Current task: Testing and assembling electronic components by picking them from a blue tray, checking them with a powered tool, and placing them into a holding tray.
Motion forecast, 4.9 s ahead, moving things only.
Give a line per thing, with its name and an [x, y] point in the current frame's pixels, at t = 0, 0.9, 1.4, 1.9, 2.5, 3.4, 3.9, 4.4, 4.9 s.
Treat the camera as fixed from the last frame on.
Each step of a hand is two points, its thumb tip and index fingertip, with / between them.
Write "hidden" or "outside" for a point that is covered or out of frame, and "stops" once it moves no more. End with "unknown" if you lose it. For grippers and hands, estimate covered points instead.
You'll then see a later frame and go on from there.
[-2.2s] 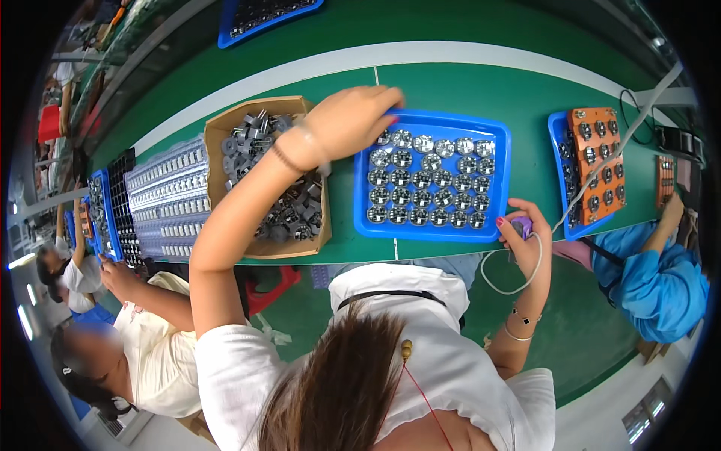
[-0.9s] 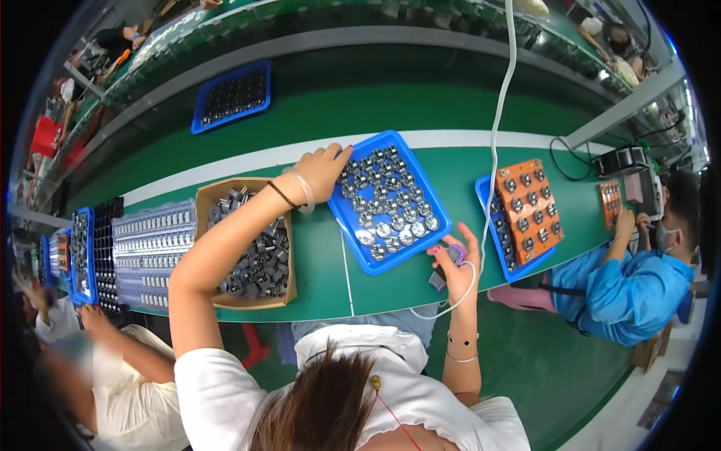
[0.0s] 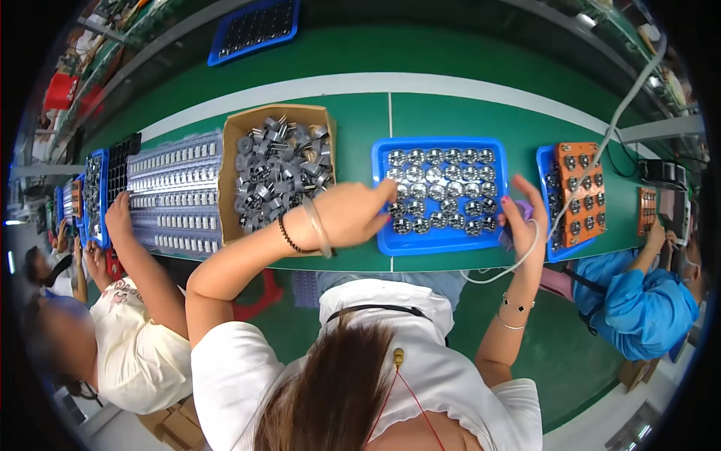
purple and black corded tester: [516, 220] [456, 175] [482, 173] [479, 172] [500, 169] [480, 174] [522, 175] [501, 176] [526, 175]
left hand: [385, 215]/[388, 193] [412, 187]/[414, 173] [393, 174]/[389, 168] [410, 170]/[409, 165] [410, 168]/[407, 168] [442, 176]/[435, 173] [428, 168]/[425, 166] [450, 171]/[451, 167] [453, 170]/[450, 164]
right hand: [504, 201]/[515, 178] [424, 200]/[453, 155] [471, 185]/[497, 156] [468, 184]/[489, 148] [477, 181]/[503, 155] [462, 187]/[477, 153] [509, 181]/[534, 161] [487, 188]/[506, 156] [511, 183]/[534, 161]

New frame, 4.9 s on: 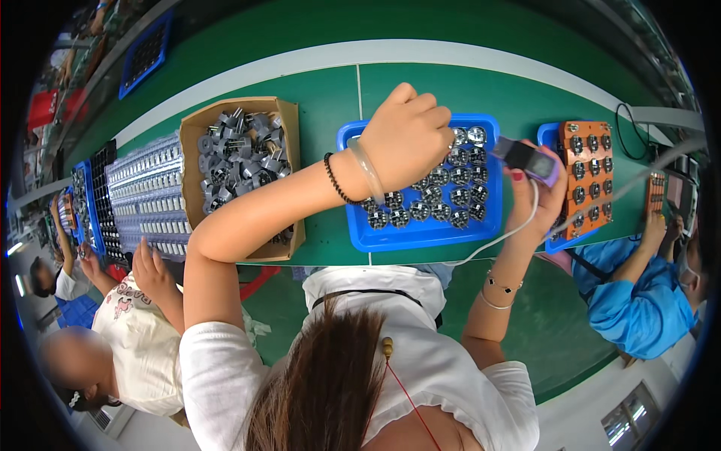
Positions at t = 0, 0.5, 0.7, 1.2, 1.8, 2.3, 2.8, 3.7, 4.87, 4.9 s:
purple and black corded tester: [527, 161] [507, 158] [508, 159] [511, 160] [510, 160] [539, 164] [533, 171] [507, 174] [512, 186] [512, 186]
round circuit component: [477, 135] hidden hidden hidden hidden hidden [478, 129] [492, 163] hidden hidden
left hand: [441, 151]/[438, 144] [459, 152]/[459, 142] [468, 160]/[471, 150] [465, 160]/[469, 156] [469, 158]/[470, 152] [454, 138]/[443, 139] [472, 148]/[466, 135] [480, 170]/[483, 162] [485, 181]/[490, 176] [485, 180]/[490, 176]
right hand: [508, 169]/[538, 145] [492, 170]/[515, 136] [490, 171]/[510, 134] [490, 176]/[512, 143] [491, 173]/[515, 143] [522, 170]/[550, 155] [520, 180]/[545, 161] [493, 184]/[513, 157] [496, 196]/[517, 169] [496, 196]/[516, 169]

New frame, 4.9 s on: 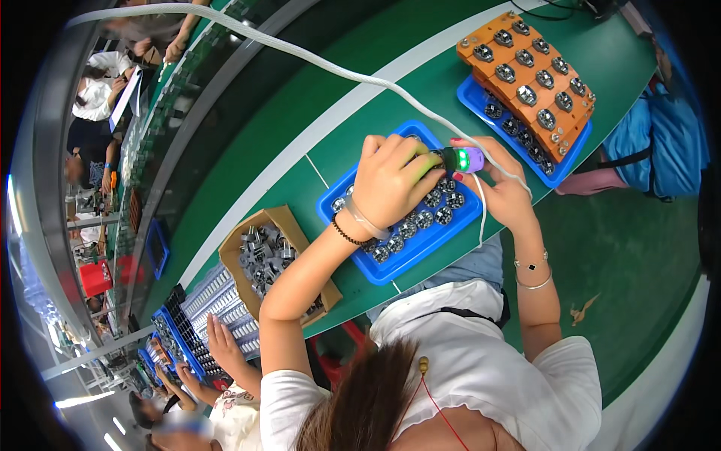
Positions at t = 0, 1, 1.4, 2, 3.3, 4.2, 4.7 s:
purple and black corded tester: [464, 159] [476, 167] [473, 172] [472, 172] [483, 185] [491, 200] [497, 201]
left hand: [436, 172]/[434, 166] [438, 184]/[435, 178] [443, 185]/[441, 181] [446, 187]/[442, 181] [457, 198]/[452, 191] [464, 214]/[457, 209] [465, 215]/[461, 210]
right hand: [459, 177]/[455, 143] [471, 185]/[470, 153] [468, 189]/[466, 156] [467, 191]/[464, 157] [478, 201]/[479, 168] [485, 219]/[486, 185] [489, 219]/[491, 186]

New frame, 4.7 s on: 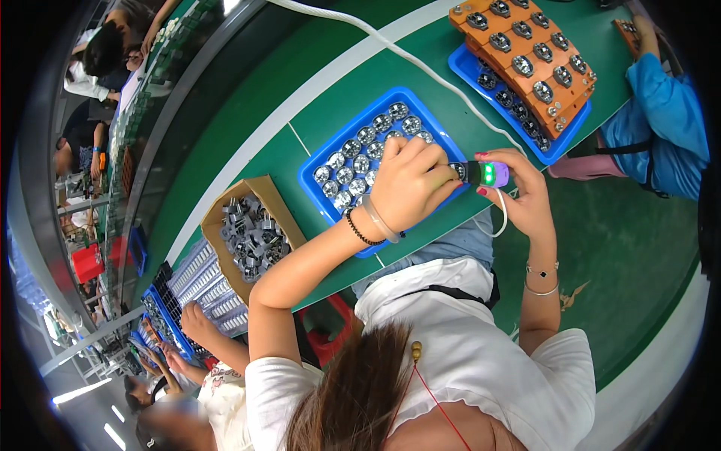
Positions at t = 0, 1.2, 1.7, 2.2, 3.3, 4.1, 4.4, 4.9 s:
purple and black corded tester: [488, 174] [495, 177] [472, 188] [492, 168] [487, 155] [460, 153] [461, 156] [463, 159]
left hand: [454, 187]/[449, 181] [436, 203]/[431, 192] [440, 206]/[438, 197] [437, 201]/[436, 194] [430, 182]/[426, 179] [422, 169]/[420, 163] [425, 174]/[420, 167] [425, 178]/[423, 169]
right hand: [479, 193]/[482, 157] [481, 196]/[489, 158] [461, 207]/[460, 172] [474, 192]/[487, 150] [472, 178]/[486, 137] [453, 173]/[453, 136] [450, 175]/[451, 139] [448, 179]/[450, 141]

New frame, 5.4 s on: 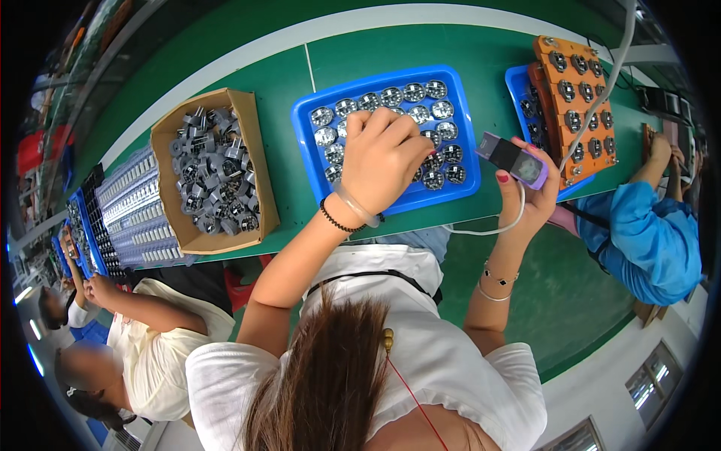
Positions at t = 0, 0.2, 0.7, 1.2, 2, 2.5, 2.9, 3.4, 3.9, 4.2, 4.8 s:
purple and black corded tester: [515, 161] [503, 162] [480, 147] [506, 145] [453, 142] [491, 140] [466, 155] [454, 159] [471, 167] [453, 174] [477, 172]
round circuit component: hidden hidden [445, 131] [434, 117] hidden hidden hidden hidden hidden hidden hidden
round circuit component: hidden hidden hidden hidden [417, 126] [400, 119] hidden hidden hidden hidden hidden
left hand: [428, 155]/[430, 146] [428, 152]/[426, 143] [434, 149]/[437, 146] [433, 133]/[433, 125] [409, 141]/[410, 130] [400, 133]/[395, 127] [404, 150]/[401, 139] [415, 162]/[411, 152] [404, 159]/[400, 148] [402, 177]/[402, 169] [410, 178]/[412, 169]
right hand: [490, 171]/[527, 145] [478, 174]/[515, 143] [457, 159]/[476, 125] [477, 156]/[511, 128] [438, 153]/[451, 120] [463, 155]/[498, 122] [442, 169]/[465, 133] [436, 172]/[456, 137] [448, 182]/[477, 148] [436, 187]/[451, 154] [452, 189]/[481, 153]

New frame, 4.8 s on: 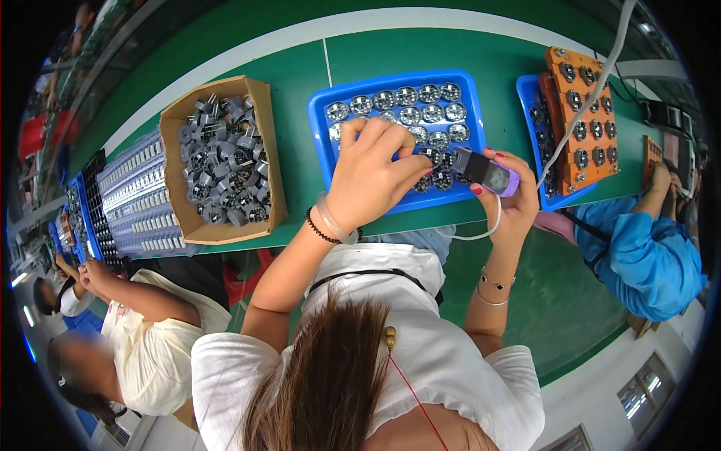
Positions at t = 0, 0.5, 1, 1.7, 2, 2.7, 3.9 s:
purple and black corded tester: [488, 174] [475, 180] [486, 173] [474, 192] [470, 199] [475, 193] [459, 192]
round circuit component: hidden hidden hidden [424, 180] [438, 185] hidden hidden
left hand: [423, 177]/[426, 167] [431, 180]/[436, 172] [425, 175]/[422, 169] [419, 198]/[424, 192] [424, 202]/[432, 193] [405, 196]/[409, 180] [414, 192]/[412, 185]
right hand: [463, 189]/[493, 155] [453, 192]/[476, 159] [462, 190]/[492, 157] [456, 209]/[476, 176] [449, 213]/[468, 181] [455, 209]/[479, 175] [435, 206]/[458, 174]

